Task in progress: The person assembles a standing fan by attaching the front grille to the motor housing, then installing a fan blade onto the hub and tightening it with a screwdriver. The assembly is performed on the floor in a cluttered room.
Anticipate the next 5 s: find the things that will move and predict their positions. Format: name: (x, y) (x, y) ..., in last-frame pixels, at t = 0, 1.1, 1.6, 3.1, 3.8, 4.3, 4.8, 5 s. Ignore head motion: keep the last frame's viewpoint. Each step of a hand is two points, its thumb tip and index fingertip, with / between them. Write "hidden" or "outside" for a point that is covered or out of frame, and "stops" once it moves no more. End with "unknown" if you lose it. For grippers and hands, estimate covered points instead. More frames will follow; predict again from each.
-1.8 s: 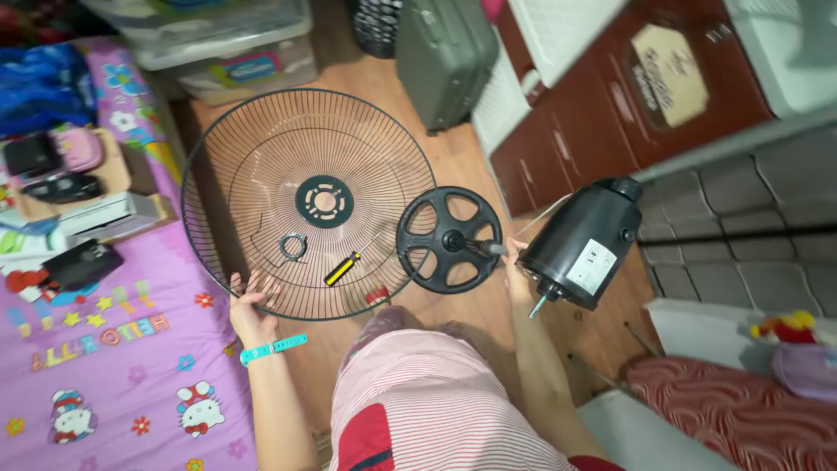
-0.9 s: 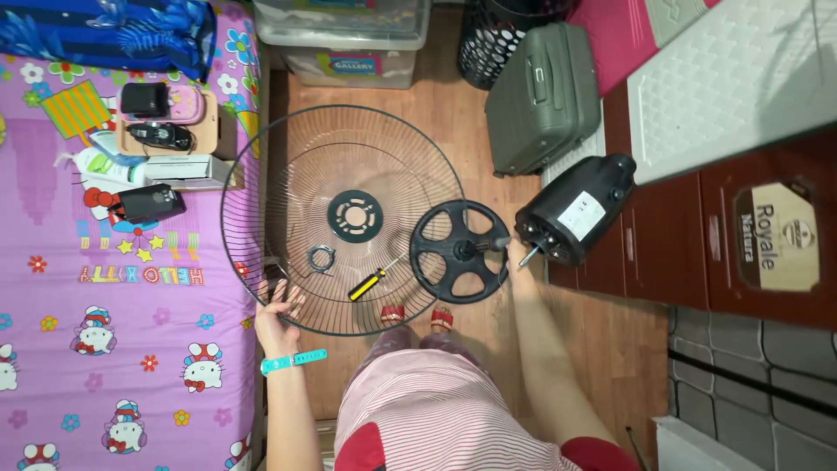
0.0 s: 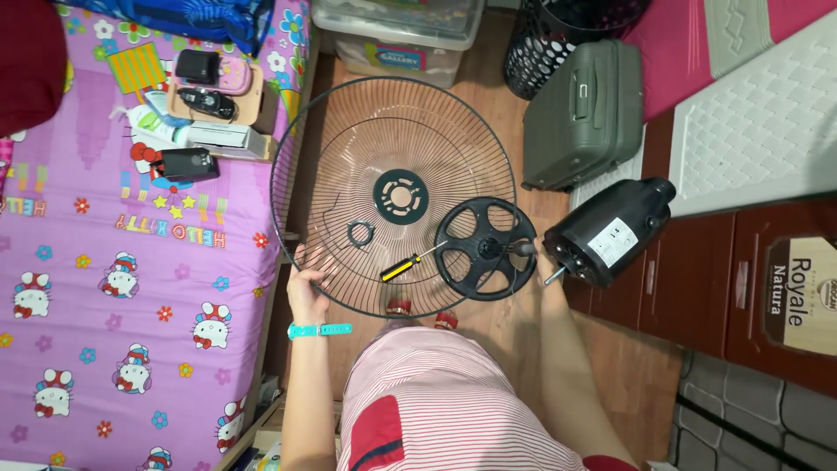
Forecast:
black wire fan grille: (398, 196) (380, 199) (391, 209) (365, 190) (350, 172) (409, 187) (467, 202) (472, 190)
yellow and black screwdriver: (405, 264) (369, 265) (368, 271) outside hidden hidden outside outside
black plastic lock nut: (361, 233) (344, 239) (375, 303) outside outside outside stops
left hand: (319, 274)/(302, 245) (300, 285)/(283, 249) (295, 286)/(281, 245) (263, 289)/(254, 251) (271, 328)/(262, 300) (329, 353)/(299, 309) (355, 349)/(331, 296) (341, 322)/(319, 267)
right hand: (534, 230)/(536, 230) (380, 269)/(368, 255) (362, 272)/(329, 248) outside outside outside outside outside

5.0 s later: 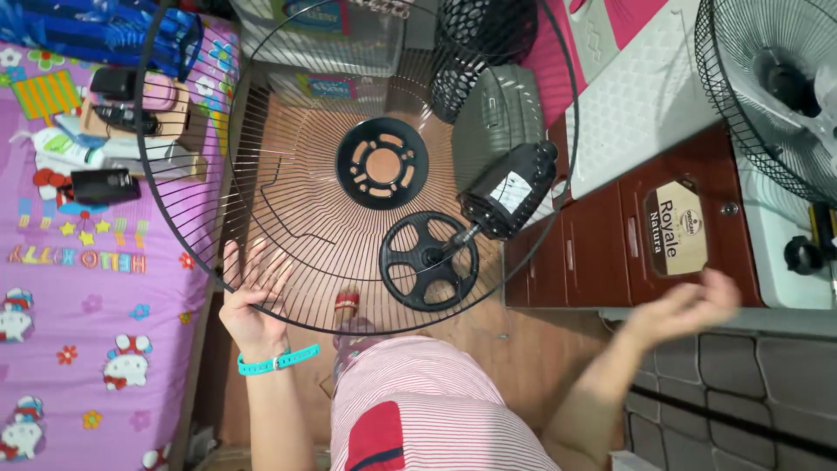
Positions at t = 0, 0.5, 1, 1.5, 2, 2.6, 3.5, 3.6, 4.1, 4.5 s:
black wire fan grille: (377, 162) (380, 155) (365, 189) (375, 220) (433, 196) (425, 199) (450, 230) (454, 229) (465, 222) (469, 215)
left hand: (257, 292)/(233, 243) (226, 213)/(223, 166) (275, 189)/(275, 162) (284, 132)/(249, 66) (306, 210)/(293, 173) (273, 137)/(298, 140) (392, 134)/(410, 116) (398, 131)/(416, 114) (406, 132)/(420, 115) (407, 135)/(419, 112)
right hand: (694, 284)/(711, 278) (487, 251)/(492, 232) (477, 285)/(479, 282) (466, 290)/(475, 280) (493, 318)/(489, 296) (488, 308)/(500, 298) (555, 339)/(551, 329) (560, 337)/(555, 327) (572, 319)/(567, 308) (570, 317)/(566, 309)

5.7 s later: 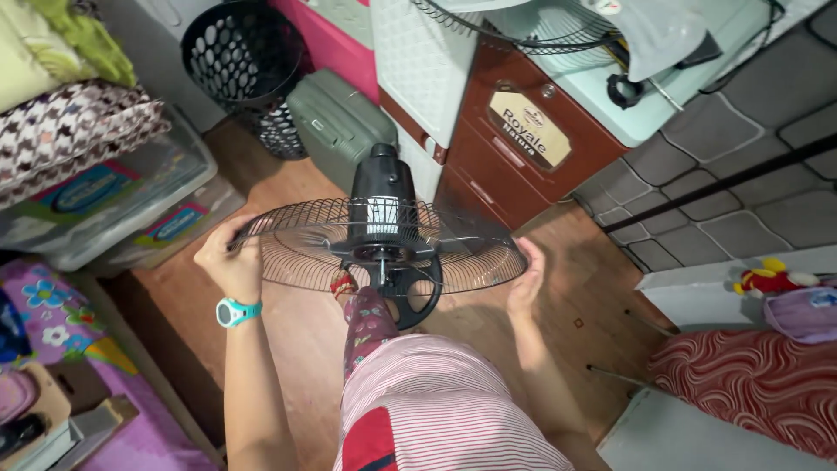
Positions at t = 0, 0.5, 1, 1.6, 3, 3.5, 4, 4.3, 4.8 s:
black wire fan grille: (382, 246) (379, 245) (375, 249) (372, 251) (365, 253) (345, 255) (344, 260) (349, 260) (352, 262)
black plastic lock nut: (624, 90) (619, 84) (606, 199) (389, 279) (387, 262) (379, 256) (379, 263) stops
left hand: (251, 226)/(249, 214) (254, 225)/(249, 222) (252, 234)/(248, 223) (254, 234)/(249, 226) (256, 233)/(248, 232) (248, 230)/(241, 229) (252, 224)/(244, 222) stops
right hand: (534, 266)/(524, 243) (613, 109)/(627, 86) (589, 211)/(606, 210) (385, 287)/(395, 274) (373, 268)/(383, 254) (371, 265)/(383, 251) (368, 268)/(382, 257) (366, 269)/(388, 257) (367, 268)/(395, 260)

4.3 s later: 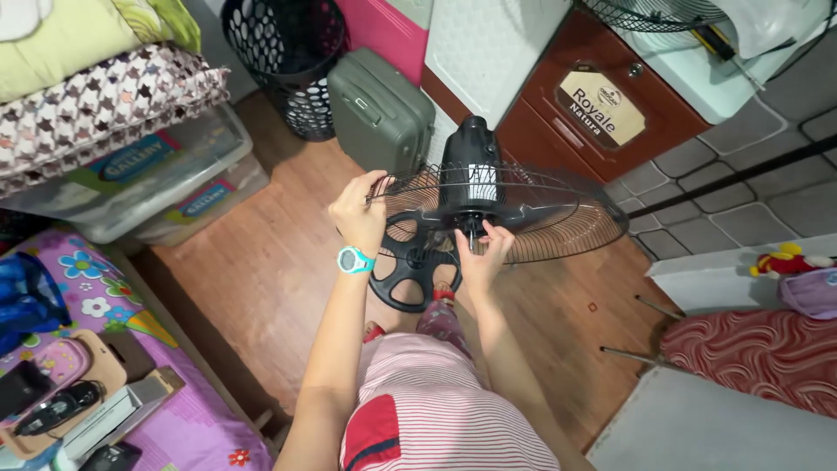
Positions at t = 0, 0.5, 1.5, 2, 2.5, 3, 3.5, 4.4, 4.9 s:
right hand: (457, 232)/(484, 220) (456, 231)/(486, 224) (457, 230)/(483, 222) (466, 227)/(488, 224) (455, 230)/(481, 223) (465, 226)/(485, 226) (459, 234)/(483, 227) (490, 230)/(469, 235) (492, 230)/(476, 232)

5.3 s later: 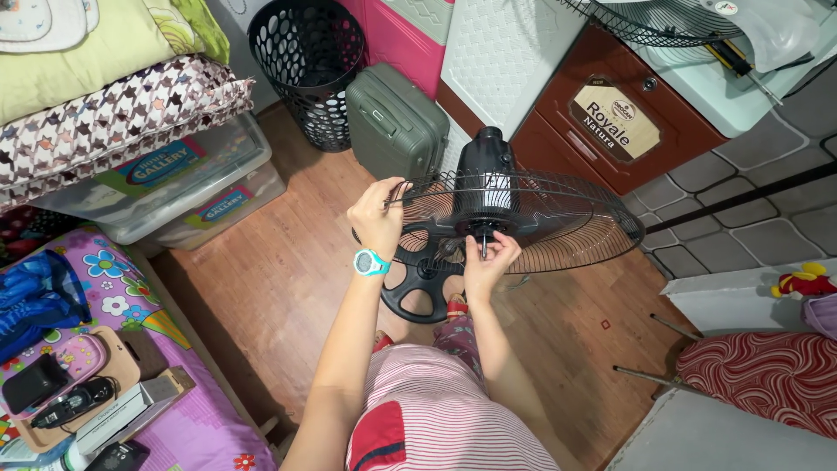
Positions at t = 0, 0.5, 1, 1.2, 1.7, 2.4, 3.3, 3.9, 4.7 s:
right hand: (470, 239)/(496, 232) (474, 238)/(496, 236) (502, 238)/(497, 242) (499, 236)/(501, 235) (503, 235)/(506, 236) (499, 243)/(484, 242) (484, 239)/(497, 236) (503, 241)/(500, 239) (497, 245)/(490, 243)

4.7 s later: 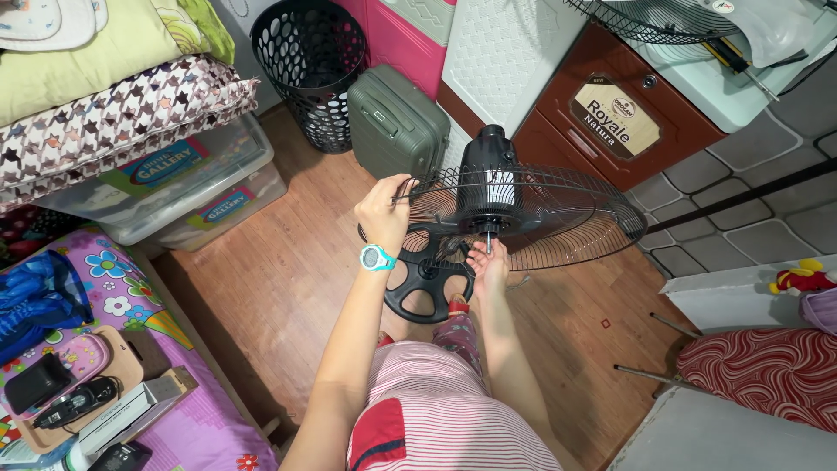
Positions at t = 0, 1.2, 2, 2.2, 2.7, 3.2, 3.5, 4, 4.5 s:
right hand: (498, 242)/(491, 240) (476, 238)/(493, 229) (478, 235)/(502, 231) (483, 234)/(503, 232) (500, 234)/(494, 236) (509, 238)/(493, 240) (486, 241)/(511, 235) (474, 235)/(483, 226) (470, 234)/(491, 228)

